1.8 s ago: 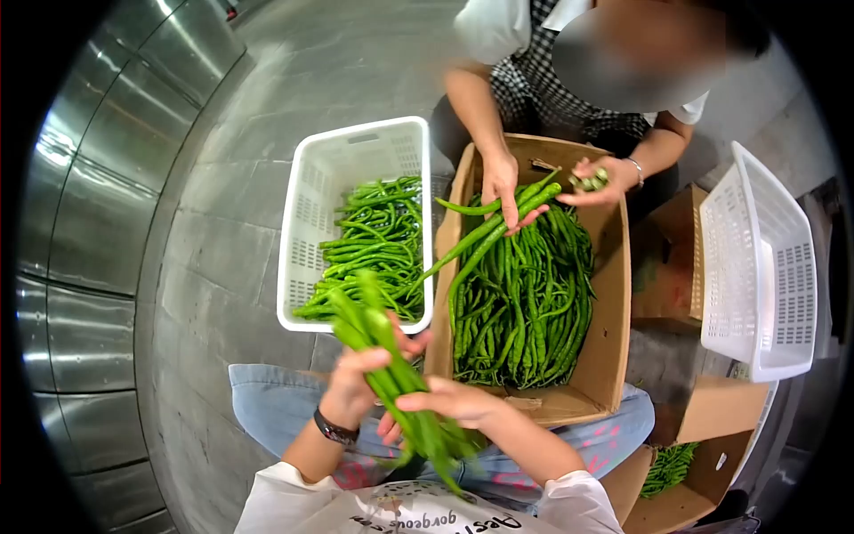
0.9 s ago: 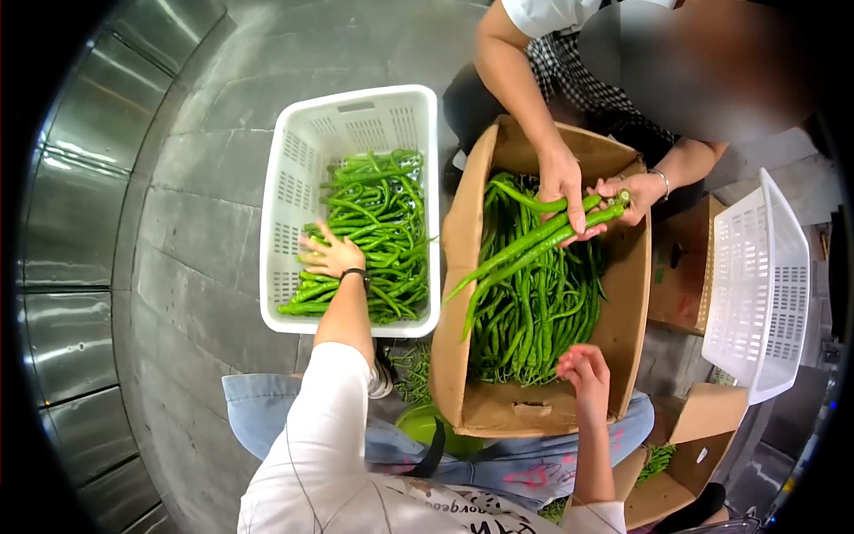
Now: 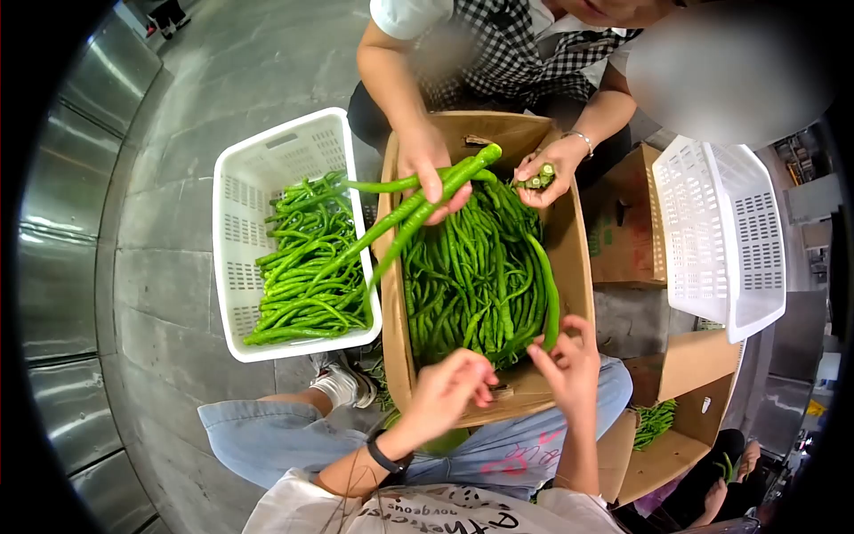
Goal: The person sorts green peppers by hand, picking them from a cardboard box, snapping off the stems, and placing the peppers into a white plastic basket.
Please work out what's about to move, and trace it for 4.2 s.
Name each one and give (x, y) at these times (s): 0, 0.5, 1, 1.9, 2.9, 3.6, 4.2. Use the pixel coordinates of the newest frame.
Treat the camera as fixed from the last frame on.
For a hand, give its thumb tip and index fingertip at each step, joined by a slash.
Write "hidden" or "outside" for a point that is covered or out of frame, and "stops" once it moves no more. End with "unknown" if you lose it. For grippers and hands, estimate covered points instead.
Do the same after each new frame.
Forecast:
long green pepper: (550, 294) (448, 390) (393, 367) (340, 387) (376, 404) (373, 392) (259, 368)
long green pepper: hidden hidden hidden hidden (457, 411) (396, 387) (275, 372)
left hand: (482, 369)/(489, 372) (459, 391)/(473, 364) (419, 373)/(424, 349) (371, 394)/(364, 379) (390, 347)/(411, 351) (402, 396)/(393, 377) (276, 353)/(290, 330)
right hand: (532, 352)/(548, 349) (532, 456)/(529, 454) (454, 372)/(453, 331) (504, 302)/(510, 280) (451, 406)/(445, 395) (416, 339)/(417, 344) (368, 402)/(379, 397)

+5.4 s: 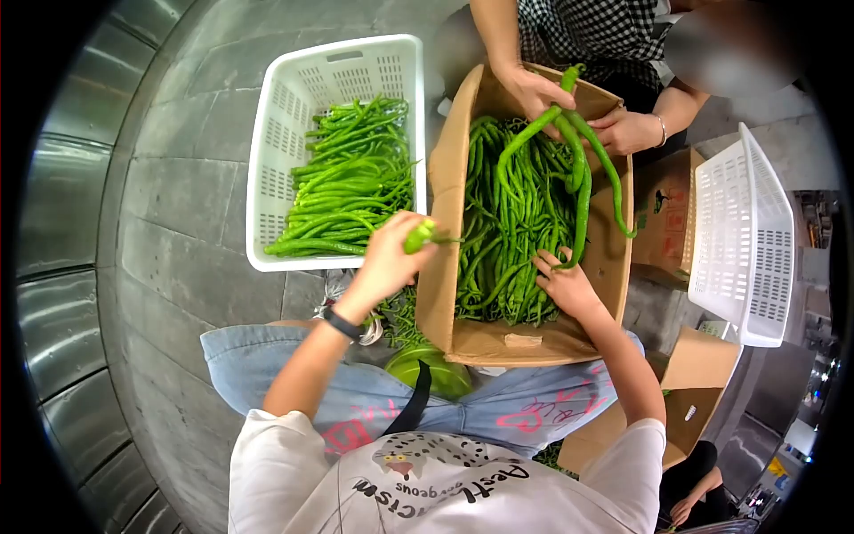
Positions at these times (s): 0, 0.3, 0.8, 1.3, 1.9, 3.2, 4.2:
long green pepper: (416, 240) (430, 270) (409, 283) (422, 306) (174, 280) (402, 324) (315, 225)
long green pepper: (427, 231) (442, 265) (429, 270) (442, 290) (186, 261) (421, 309) (322, 221)
long curved green pepper: hidden (519, 324) (472, 211) (448, 219) (410, 280) (437, 334) (326, 231)
left hand: (434, 245)/(434, 230) (432, 280)/(441, 265) (465, 297)/(451, 258) (461, 318)/(452, 296) (148, 274)/(202, 257) (436, 346)/(440, 325) (306, 200)/(286, 199)
right hand: (549, 286)/(545, 281) (571, 309)/(567, 291) (453, 302)/(471, 283) (462, 268)/(461, 263) (426, 345)/(426, 325) (486, 318)/(477, 320) (536, 292)/(535, 288)

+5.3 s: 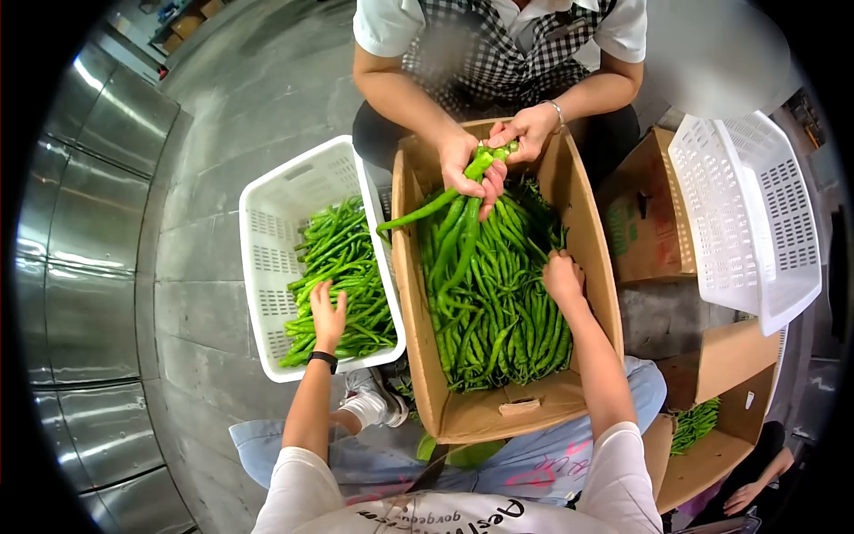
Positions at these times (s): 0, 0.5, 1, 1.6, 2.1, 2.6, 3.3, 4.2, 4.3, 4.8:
long green pepper: hidden (606, 300) (465, 447) (386, 409) (386, 466) (320, 413) (330, 411) (337, 414) (347, 417) (448, 435)
bunch of green peppers: hidden hidden hidden hidden hidden hidden hidden (478, 274) (477, 278) (495, 422)
left hand: (341, 293)/(327, 282) outside (395, 494)/(445, 460) (387, 422)/(374, 405) (393, 478)/(407, 463) (306, 348)/(327, 360) (318, 343)/(337, 356) (328, 354)/(339, 361) (341, 360)/(358, 365) (428, 366)/(462, 370)
right hand: (548, 267)/(555, 259) (624, 286)/(633, 287) (523, 530)/(527, 516) (392, 411)/(398, 402) (505, 431)/(487, 455) (451, 262)/(477, 263) (455, 266)/(472, 255) (470, 264)/(472, 268) (483, 281)/(480, 286) (497, 441)/(487, 433)

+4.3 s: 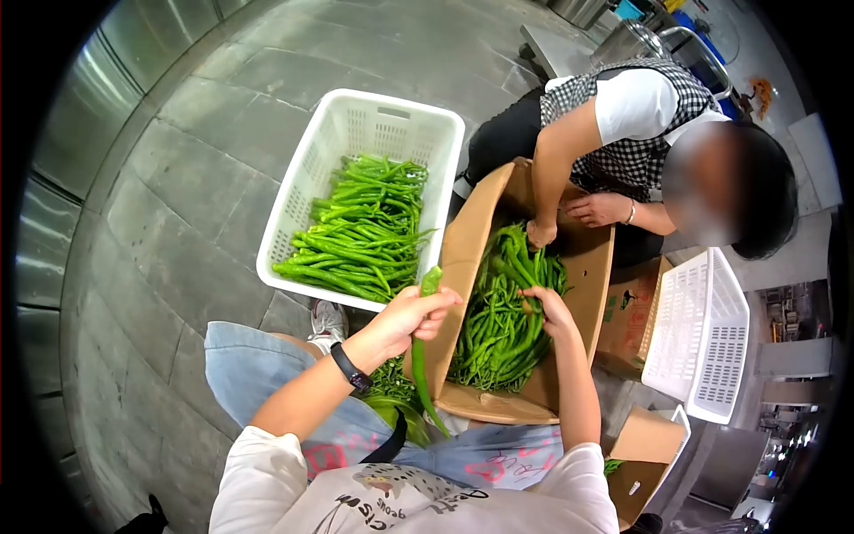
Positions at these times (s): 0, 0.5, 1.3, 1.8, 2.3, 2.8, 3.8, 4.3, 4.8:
long green pepper: (419, 347) (470, 394) (375, 285) (394, 317) (417, 331) (417, 330) (428, 325) (332, 259) (266, 260)
bunch of green peppers: (523, 287) (534, 389) (424, 310) (428, 325) (444, 338) (445, 337) (452, 329) (386, 250) (301, 257)
left hand: (451, 293)/(458, 304) (496, 331)/(502, 348) (423, 289)/(426, 257) (448, 340)/(441, 319) (461, 361)/(469, 338) (460, 355)/(469, 332) (461, 346)/(464, 322) (327, 206)/(325, 206) (214, 204)/(218, 204)
right hand: (528, 291)/(520, 294) (538, 403)/(521, 399) (426, 397)/(432, 360) (465, 339)/(464, 335) (502, 314)/(486, 298) (502, 294)/(493, 302) (509, 292)/(498, 300) (425, 352)/(422, 346) (435, 345)/(438, 327)

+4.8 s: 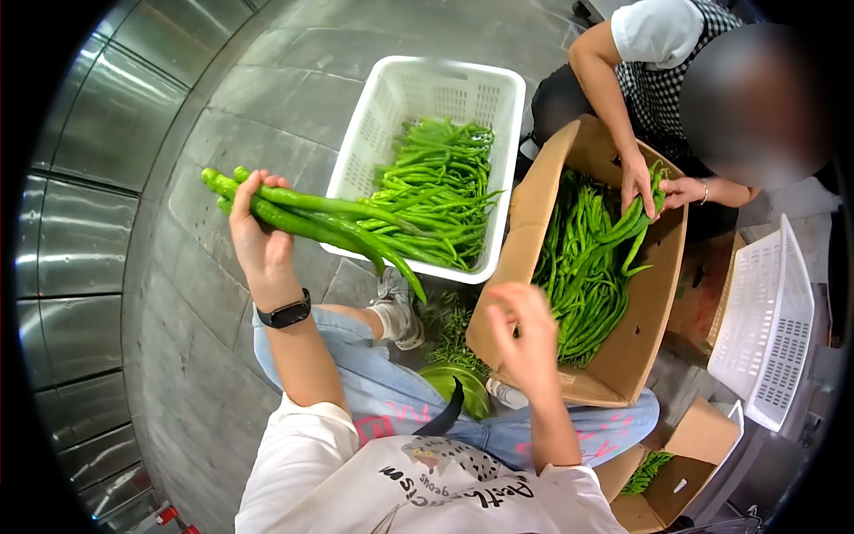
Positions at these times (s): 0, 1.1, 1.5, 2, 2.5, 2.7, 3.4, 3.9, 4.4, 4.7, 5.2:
long green pepper: (307, 224) (362, 242) (363, 233) (365, 211) (415, 233) hidden hidden hidden hidden hidden hidden
bunch of green peppers: (314, 214) (370, 229) (366, 222) (371, 199) (421, 229) stops
bunch of green peppers: hidden hidden hidden hidden hidden hidden (570, 283) (597, 289) (600, 295) (604, 309) (591, 317)
left hand: (255, 175)/(260, 175) (323, 178)/(329, 179) (302, 178)/(309, 179) (311, 178)/(315, 181) (382, 209)/(342, 196) (432, 203)/(427, 175) (453, 265)/(462, 235) (469, 278)/(477, 257) (584, 320)/(585, 271) (604, 323)/(598, 287) (591, 357)/(599, 282)
right hand: (492, 314)/(496, 294) (461, 260)/(452, 257) (538, 262)/(525, 270) (480, 353)/(485, 335) (582, 334)/(586, 329) (586, 314)/(592, 310) (558, 270)/(576, 262) (623, 271)/(618, 273) (623, 283)/(622, 275) (645, 293)/(648, 286) (591, 335)/(590, 326)

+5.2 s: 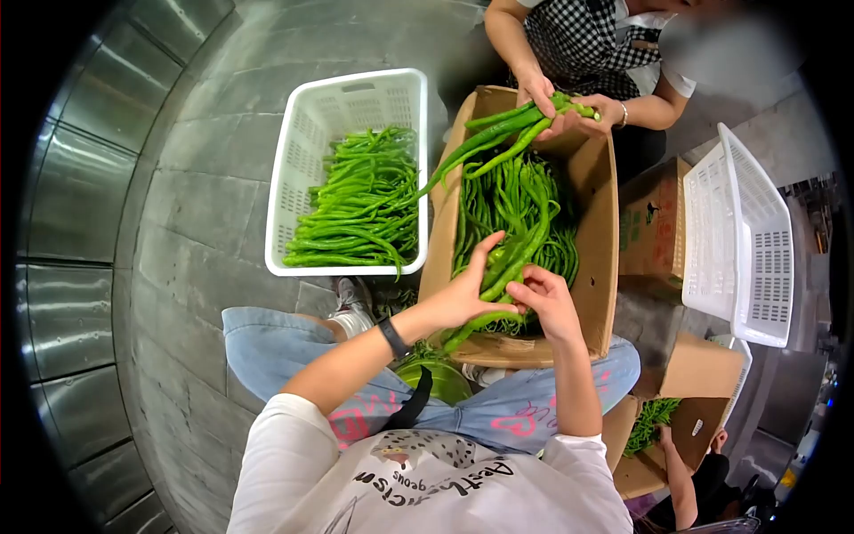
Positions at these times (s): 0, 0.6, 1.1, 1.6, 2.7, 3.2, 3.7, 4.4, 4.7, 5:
bunch of green peppers: (507, 270) (407, 294) (401, 337) (363, 270) (428, 261) (409, 278) (409, 285) (414, 281) (294, 251) (295, 257)
curled green pepper: hidden (462, 334) (468, 324) (432, 327) (468, 285) (467, 292) (481, 309) (481, 299) (429, 319) (397, 320)
left hand: (514, 309)/(504, 234) (426, 289)/(439, 292) (412, 299)/(451, 304) (367, 253)/(416, 216) (441, 276)/(452, 261) (430, 288)/(438, 283) (413, 284)/(435, 270) (410, 274)/(435, 272) (283, 224)/(316, 193) (314, 221)/(314, 207)
right hand: (512, 288)/(511, 281) (482, 326)/(458, 316) (464, 318)/(441, 292) (399, 312)/(393, 312) (460, 259)/(454, 254) (458, 258)/(446, 241) (464, 250)/(454, 255) (462, 240)/(451, 255) (418, 297)/(414, 286) (402, 327)/(402, 292)

